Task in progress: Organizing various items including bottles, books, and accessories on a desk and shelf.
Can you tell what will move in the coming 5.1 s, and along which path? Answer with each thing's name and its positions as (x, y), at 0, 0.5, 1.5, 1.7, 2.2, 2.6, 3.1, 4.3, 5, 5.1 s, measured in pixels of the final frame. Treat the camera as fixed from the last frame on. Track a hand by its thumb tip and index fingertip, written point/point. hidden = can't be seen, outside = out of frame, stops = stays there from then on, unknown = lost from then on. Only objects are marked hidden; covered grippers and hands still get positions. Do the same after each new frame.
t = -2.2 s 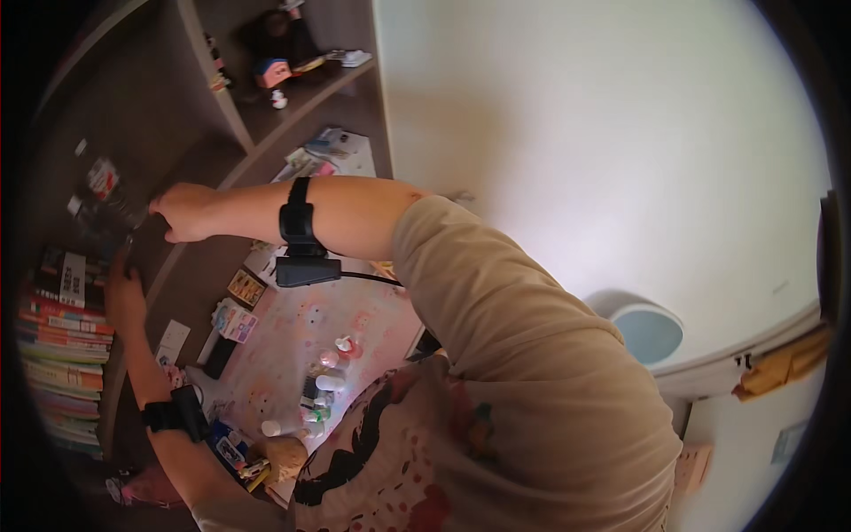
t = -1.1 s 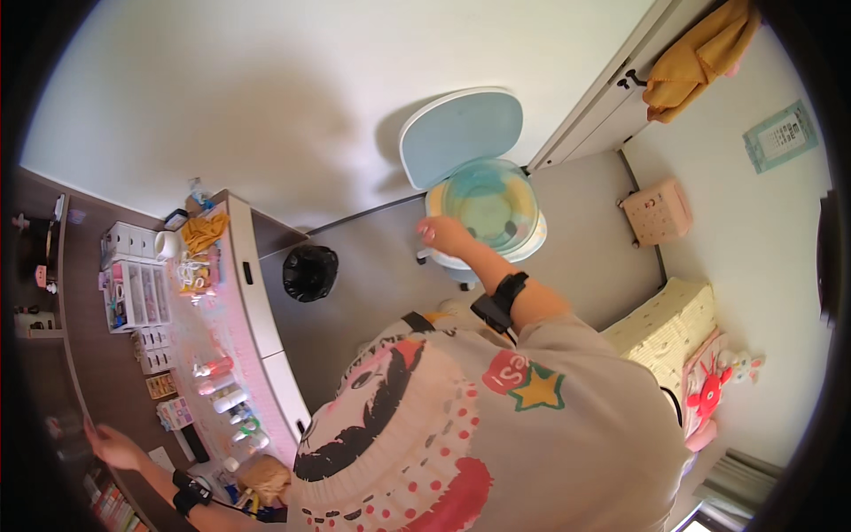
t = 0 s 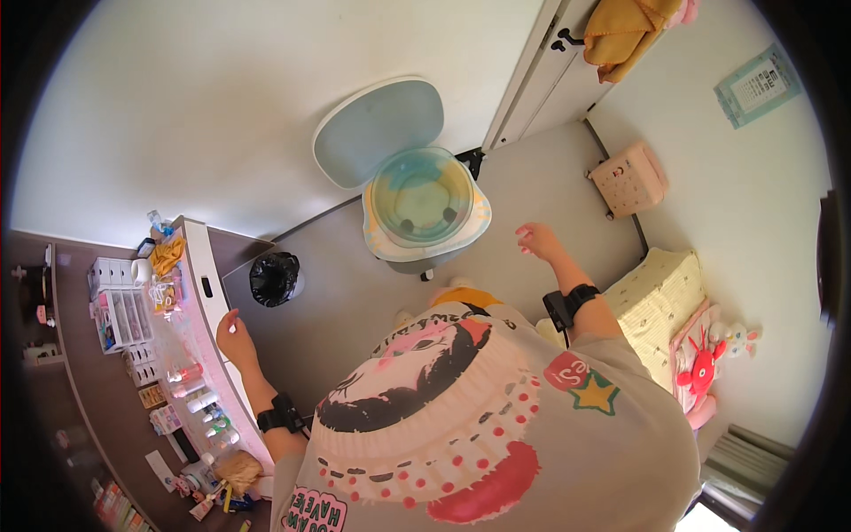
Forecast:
slim pink brush in clear wrapper: hidden hidden hidden hidden hidden hidden (172, 310) (172, 303) (196, 343) (201, 334)
white door with black handle: (561, 60) (561, 60) (616, 67) hidden hidden hidden hidden hidden hidden hidden
left hand: (236, 321)/(234, 313) (324, 378)/(319, 371) (375, 358)/(367, 354) (362, 390)/(356, 387) (343, 460)/(339, 457) (333, 463)/(332, 462) (246, 454)/(243, 451) (199, 428)/(197, 425) (231, 463)/(229, 465) (240, 473)/(237, 480)
right hand: (521, 242)/(518, 233) (540, 90)/(548, 70) (568, 104)/(569, 103) (468, 141)/(468, 137) (385, 224)/(382, 224) (290, 270)/(287, 273) (214, 354)/(200, 354) (189, 295)/(189, 290) (206, 327)/(203, 323) (205, 325)/(200, 322)

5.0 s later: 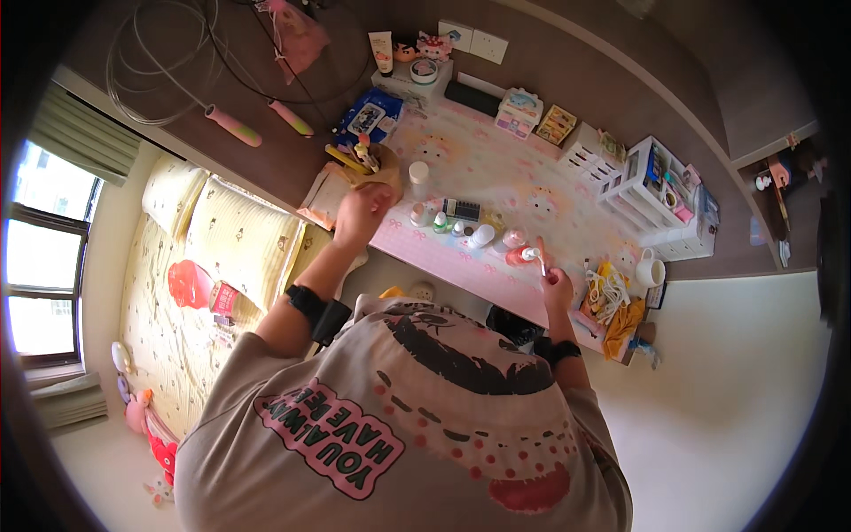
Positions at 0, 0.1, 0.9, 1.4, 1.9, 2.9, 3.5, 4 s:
plastic water bottle with red label: outside outside outside outside (692, 14) (702, 15) stops
wooden pen holder: (380, 173) (380, 173) (381, 177) (379, 179) (378, 182) (410, 105) (457, 148) (571, 11)
slim pink brush in clear wrapper: (543, 258) (542, 276) (538, 266) stops
left hand: (393, 204)/(395, 196) (375, 197)/(371, 181) (376, 197)/(373, 175) (379, 202)/(372, 180) (385, 196)/(373, 177) (388, 129)/(365, 81) (440, 170)/(427, 120) outside
right hand: (543, 277)/(549, 274) (545, 277)/(553, 273) (647, 28)/(673, 18) outside/(650, 8) (694, 25)/(728, 31) outside (622, 28)/(653, 21) (617, 39)/(612, 8)

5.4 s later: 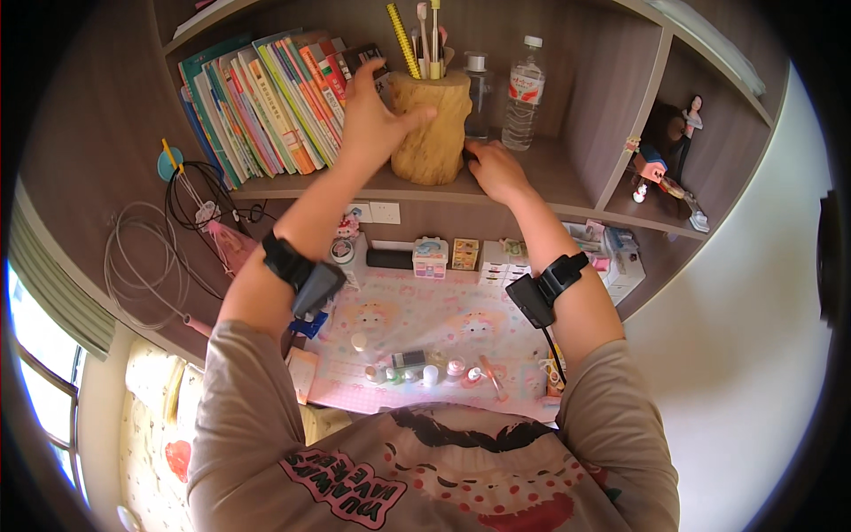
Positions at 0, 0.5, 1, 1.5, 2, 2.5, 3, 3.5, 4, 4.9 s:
wooden pen holder: (431, 128) (434, 122) (439, 113) (438, 103) (438, 98) (437, 104) (435, 111) (433, 121) stops
tall frosted bottle with cream cap: (362, 344) (362, 344) (362, 344) (362, 344) (362, 344) (362, 344) (363, 345) (365, 346) (321, 249) (406, 118)
left hand: (434, 117)/(384, 63) (455, 161)/(382, 109) (462, 149)/(396, 99) (457, 136)/(394, 102) (455, 129)/(396, 99) (441, 146)/(431, 112) (373, 322)/(358, 289) (374, 358)/(364, 334) (341, 265)/(319, 229) (422, 138)/(388, 97)
right hand: (477, 163)/(462, 141) (470, 163)/(463, 126) (472, 164)/(476, 123) (469, 163)/(478, 125) (469, 164)/(471, 131) (466, 154)/(472, 133) (475, 150)/(480, 142) (476, 159)/(481, 154) stops

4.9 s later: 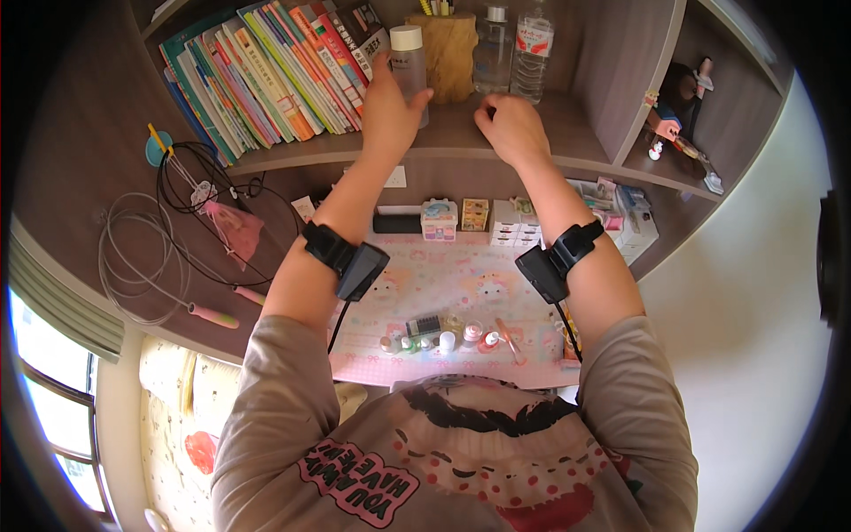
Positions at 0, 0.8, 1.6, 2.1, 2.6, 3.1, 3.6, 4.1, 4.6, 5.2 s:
short bottle with tan cap: (390, 344) (390, 344) (390, 344) (380, 334) (361, 233) (397, 110) (399, 106) (399, 97) stops
left hand: (427, 94)/(387, 55) (424, 109)/(393, 90) (394, 351)/(393, 318) (391, 350)/(385, 331) (387, 249)/(367, 208) (425, 122)/(387, 102) (410, 137)/(382, 110) (403, 128)/(386, 116) (369, 195)/(364, 191) (411, 359)/(416, 319)

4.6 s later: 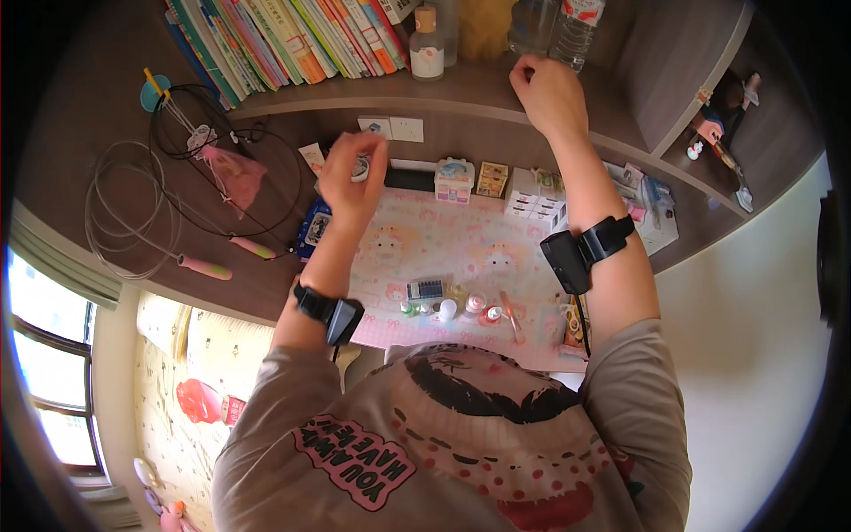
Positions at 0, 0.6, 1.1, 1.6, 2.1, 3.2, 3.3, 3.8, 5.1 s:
green spray bottle: (408, 309) (408, 309) (405, 305) (401, 306) (380, 261) (466, 45) (464, 41) (469, 42) hidden
small clear spray bottle: (425, 310) (425, 310) (425, 310) (420, 283) (414, 255) (503, 48) (492, 45) (490, 37) hidden
left hand: (381, 144)/(376, 138) (408, 320)/(418, 279) (416, 318)/(418, 292) (415, 317)/(410, 297) (397, 271)/(397, 260) (489, 76)/(462, 57) (484, 78)/(453, 51) (476, 81)/(450, 55) (408, 210)/(414, 204)
right hand: (518, 72)/(521, 74) (523, 65)/(526, 61) (441, 285)/(429, 273) (428, 306)/(424, 302) (420, 258)/(414, 248) (497, 68)/(510, 43) (489, 72)/(499, 47) (481, 68)/(492, 54) (479, 160)/(475, 155)

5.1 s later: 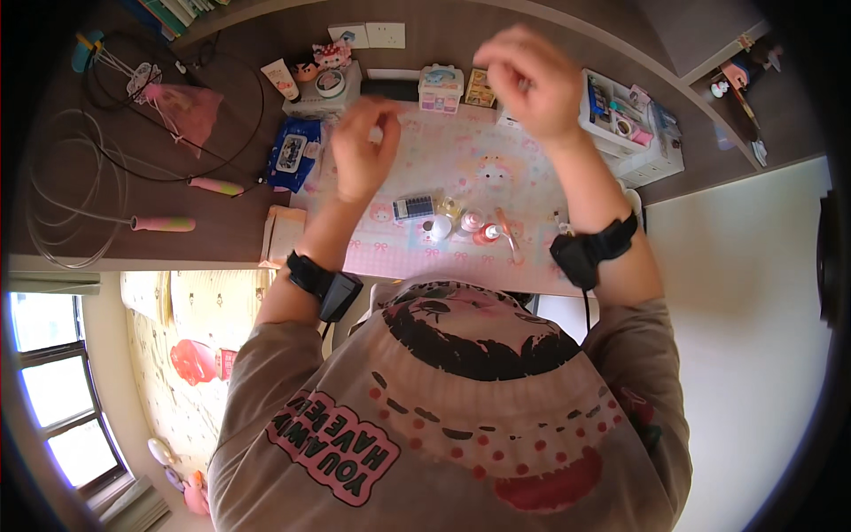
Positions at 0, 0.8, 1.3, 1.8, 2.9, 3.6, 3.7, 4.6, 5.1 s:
white cylindrical bottle: (437, 229) (441, 228) (420, 206) (391, 54) outside outside outside outside outside
silver bottle with pink pump: (471, 222) (469, 224) (465, 222) (550, 150) outside outside outside hidden hidden
left hand: (396, 120)/(403, 112) (437, 245)/(444, 221) (421, 226)/(423, 204) (413, 99)/(409, 42) outside outside outside (437, 118)/(440, 112) (395, 165)/(406, 156)
right hand: (488, 58)/(483, 53) (478, 242)/(462, 212) (478, 223)/(467, 211) (586, 148)/(569, 99) outside outside outside (501, 248)/(502, 221) (481, 242)/(484, 228)

